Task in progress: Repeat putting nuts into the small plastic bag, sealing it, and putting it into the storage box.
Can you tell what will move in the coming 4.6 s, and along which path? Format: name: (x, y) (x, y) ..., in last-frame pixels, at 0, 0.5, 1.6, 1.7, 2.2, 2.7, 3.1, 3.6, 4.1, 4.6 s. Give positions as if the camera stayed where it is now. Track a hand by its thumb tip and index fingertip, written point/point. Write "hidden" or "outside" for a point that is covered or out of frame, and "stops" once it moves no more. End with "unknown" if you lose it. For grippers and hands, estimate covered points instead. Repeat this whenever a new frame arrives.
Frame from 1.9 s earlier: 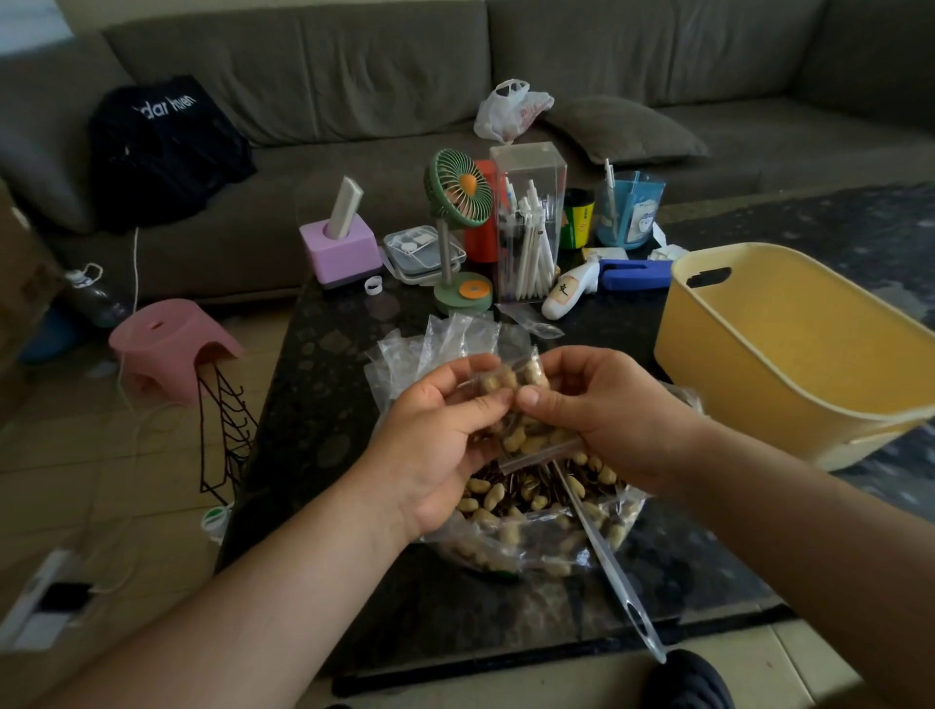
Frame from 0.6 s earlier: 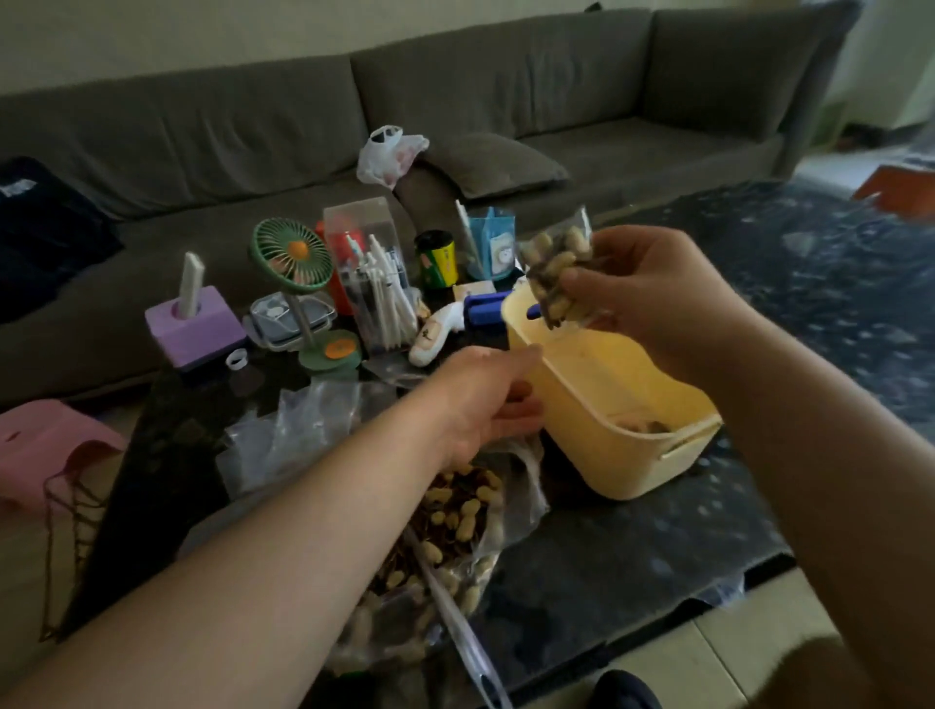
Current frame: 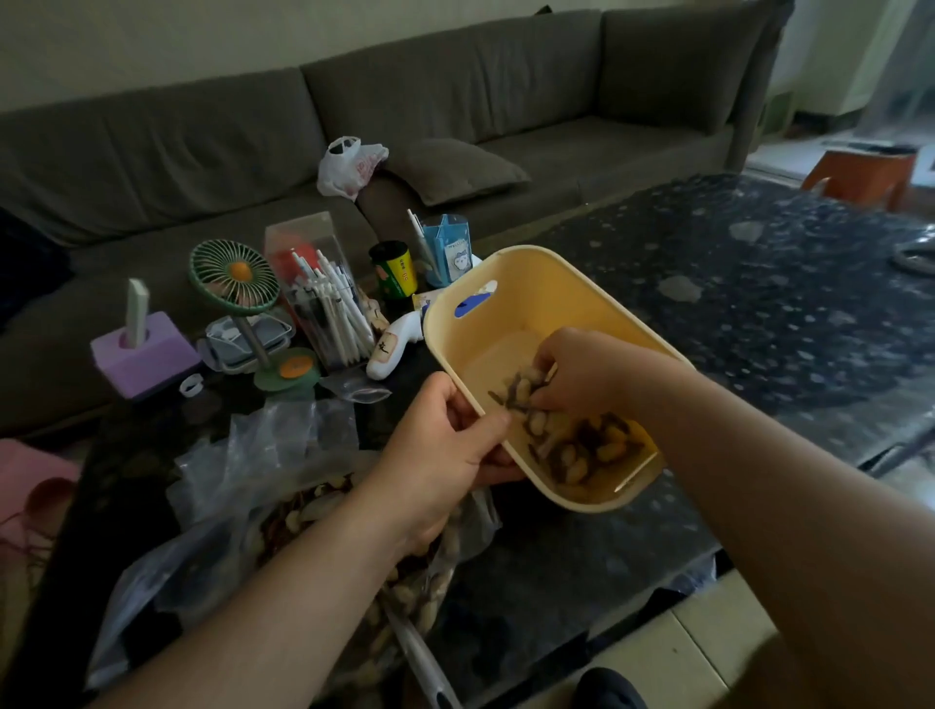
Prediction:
yellow plastic storage box: (552, 365) (589, 387) (561, 392) stops
small clear zip bag: hidden hidden (282, 436) (282, 436) (270, 436) (231, 432) (252, 477) (226, 518) (242, 537) (236, 532)
left hand: (507, 414)/(490, 403) (535, 432)/(519, 419) (236, 476)/(248, 451) (252, 487)/(266, 453) (232, 448)/(245, 446) (231, 449)/(237, 433) (232, 487)/(221, 473) (212, 514)/(208, 502) (262, 589)/(240, 485) (241, 566)/(231, 496)
right hand: (532, 396)/(532, 374) (536, 445)/(527, 417) (319, 457)/(308, 456) (310, 460)/(298, 460) (304, 434)/(294, 439) (199, 443)/(212, 453) (242, 475)/(244, 481) (248, 517)/(219, 530) (260, 528)/(236, 521) (254, 522)/(247, 514)

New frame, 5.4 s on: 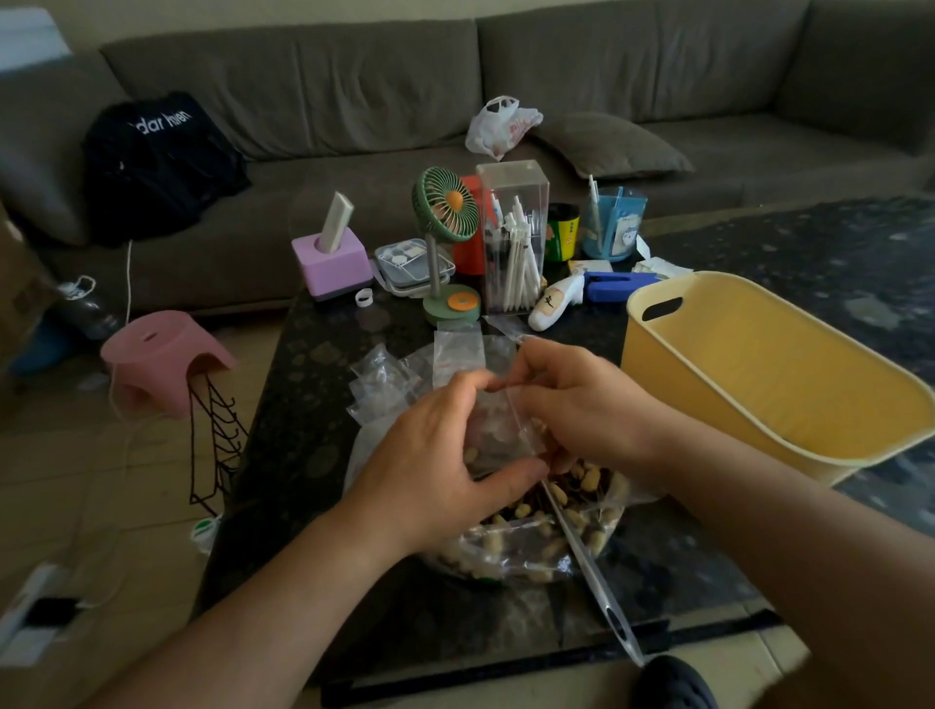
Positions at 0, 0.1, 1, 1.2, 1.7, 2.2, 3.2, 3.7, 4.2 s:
small clear zip bag: (500, 431) (499, 433) (464, 508) (464, 496) (456, 444) (462, 455) (456, 476) (469, 438) (498, 461)
long-handled metal ladle: (581, 550) (581, 550) (548, 537) (548, 536) (543, 376) (530, 401) (547, 396) (585, 373) (639, 321)
left hand: (544, 467)/(506, 379) (539, 467)/(506, 386) (505, 472)/(503, 474) (503, 454)/(494, 460) (489, 420)/(477, 403) (493, 438)/(472, 432) (485, 426)/(491, 437) (513, 462)/(486, 412) (540, 493)/(506, 419)
right hand: (514, 392)/(512, 398) (515, 396)/(513, 402) (543, 479)/(507, 474) (542, 475)/(506, 470) (527, 410)/(529, 433) (523, 459)/(531, 484) (516, 434)/(509, 447) (559, 397)/(547, 413) (604, 347)/(592, 365)

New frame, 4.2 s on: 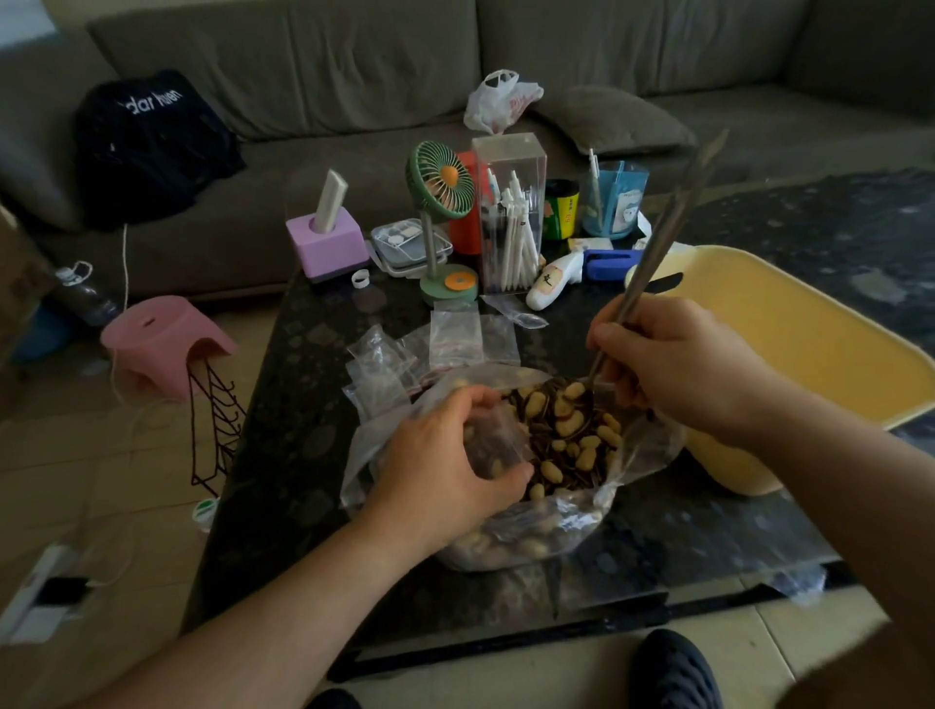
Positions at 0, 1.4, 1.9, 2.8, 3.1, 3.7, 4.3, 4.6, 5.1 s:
small clear zip bag: (494, 439) (499, 433) (496, 431) (484, 425) (444, 399) (449, 404) (445, 398) stops
long-handled metal ladle: (636, 292) (573, 294) (555, 318) (595, 284) (560, 349) (551, 350) (551, 349) (536, 360) (518, 362)
left hand: (535, 469)/(502, 396) (538, 453)/(503, 397) (536, 452)/(503, 401) (521, 446)/(485, 393) (479, 416)/(440, 361) (483, 417)/(440, 369) (483, 412)/(439, 360) (477, 401)/(430, 361) (475, 400)/(434, 362)
right hand: (600, 321)/(588, 340) (546, 344)/(543, 355) (538, 352)/(537, 362) (567, 332)/(570, 350) (543, 382)/(554, 403) (526, 384)/(536, 410) (533, 370)/(535, 382) (523, 377)/(523, 386) (504, 395)/(508, 413)

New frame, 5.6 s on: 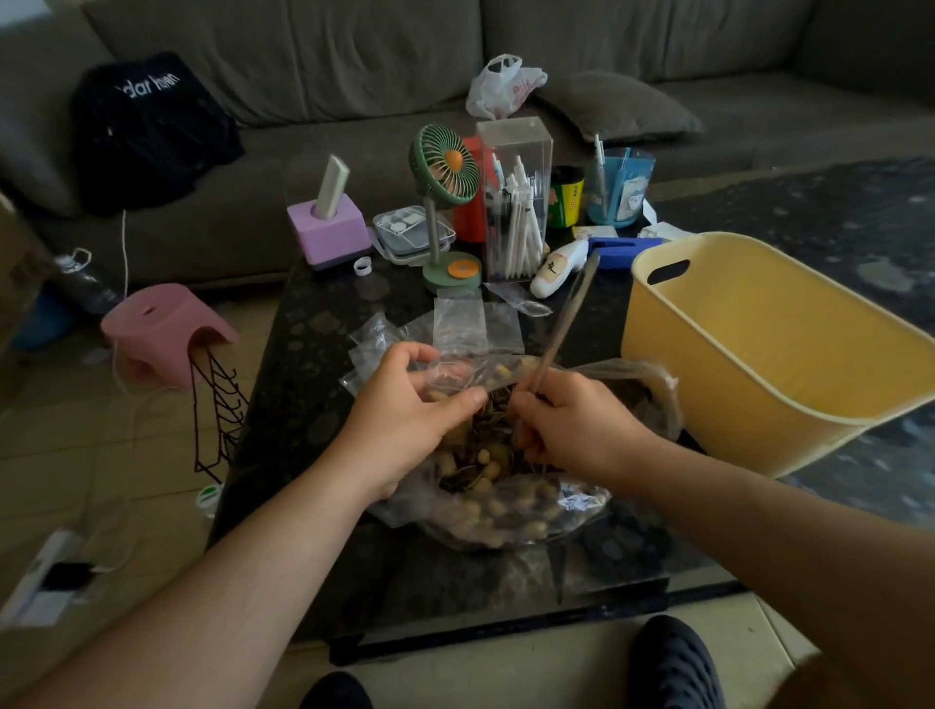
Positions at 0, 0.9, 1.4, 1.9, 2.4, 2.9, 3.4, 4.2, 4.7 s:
small clear zip bag: (447, 383) (508, 410) (505, 410) (498, 404) (481, 399) (461, 395) (479, 402) (498, 421) (496, 421)
long-handled metal ladle: (546, 363) (642, 269) (597, 300) (581, 317) (623, 305) (583, 461) (605, 477) stops
left hand: (489, 392)/(445, 355) (545, 439)/(512, 355) (543, 433)/(502, 343) (536, 425)/(494, 339) (513, 403)/(473, 326) (452, 364)/(461, 367) (449, 374)/(465, 370) (528, 445)/(523, 394) (510, 420)/(513, 395)
right hand: (516, 390)/(509, 406) (595, 311)/(592, 334) (565, 337)/(559, 345) (555, 346)/(548, 356) (579, 329)/(559, 337) (556, 440)/(512, 424) (550, 389)/(522, 374) (521, 375)/(522, 388) (523, 390)/(526, 393)

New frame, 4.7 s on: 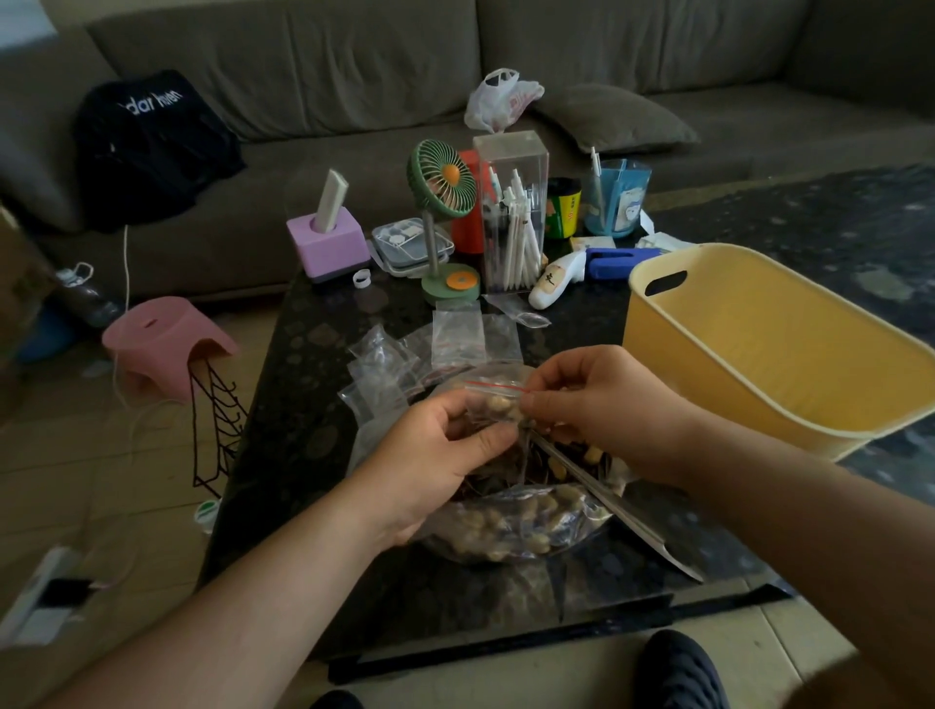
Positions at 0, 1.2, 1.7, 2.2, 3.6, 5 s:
small clear zip bag: (494, 436) (492, 445) (469, 482) (481, 414) (501, 393) (498, 395)
left hand: (508, 434)/(511, 408) (494, 431)/(500, 417) (486, 445)/(480, 417) (470, 386)/(467, 367) (502, 392)/(491, 377) (510, 447)/(504, 397)
right hand: (520, 403)/(524, 407) (516, 412)/(511, 396) (522, 420)/(517, 406) (492, 426)/(487, 409) (507, 427)/(480, 393) (506, 422)/(486, 392)

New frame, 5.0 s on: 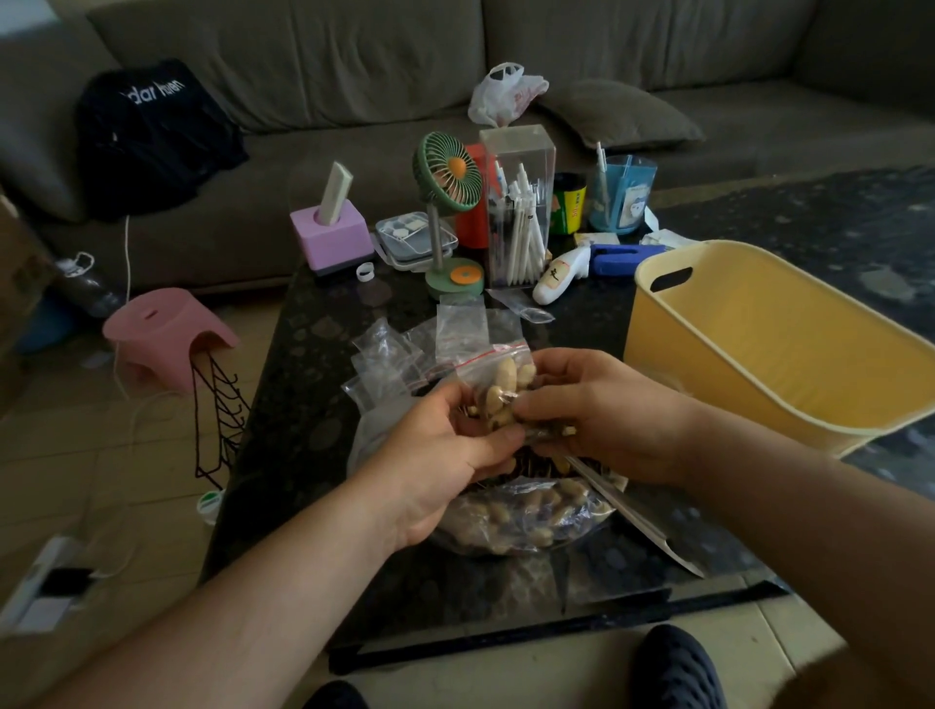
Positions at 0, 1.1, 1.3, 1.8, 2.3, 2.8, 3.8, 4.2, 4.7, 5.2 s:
small clear zip bag: (504, 389) (492, 402) (489, 402) (489, 411) (500, 407) stops
left hand: (515, 440)/(509, 391) (457, 372)/(470, 368) (450, 371)/(465, 367) (449, 375)/(477, 374) (462, 374)/(481, 373) (474, 384)/(491, 381) (472, 367)/(489, 373) (474, 367)/(493, 371) (475, 370)/(488, 368) (484, 377)/(497, 373)
right hand: (513, 415)/(492, 385) (525, 365)/(520, 372) (525, 365)/(525, 372) (510, 374)/(507, 376) (520, 358)/(520, 374) (496, 383)/(499, 378) (494, 380)/(494, 383) (498, 375)/(495, 376) (498, 378)/(494, 379) (502, 377)/(500, 386)

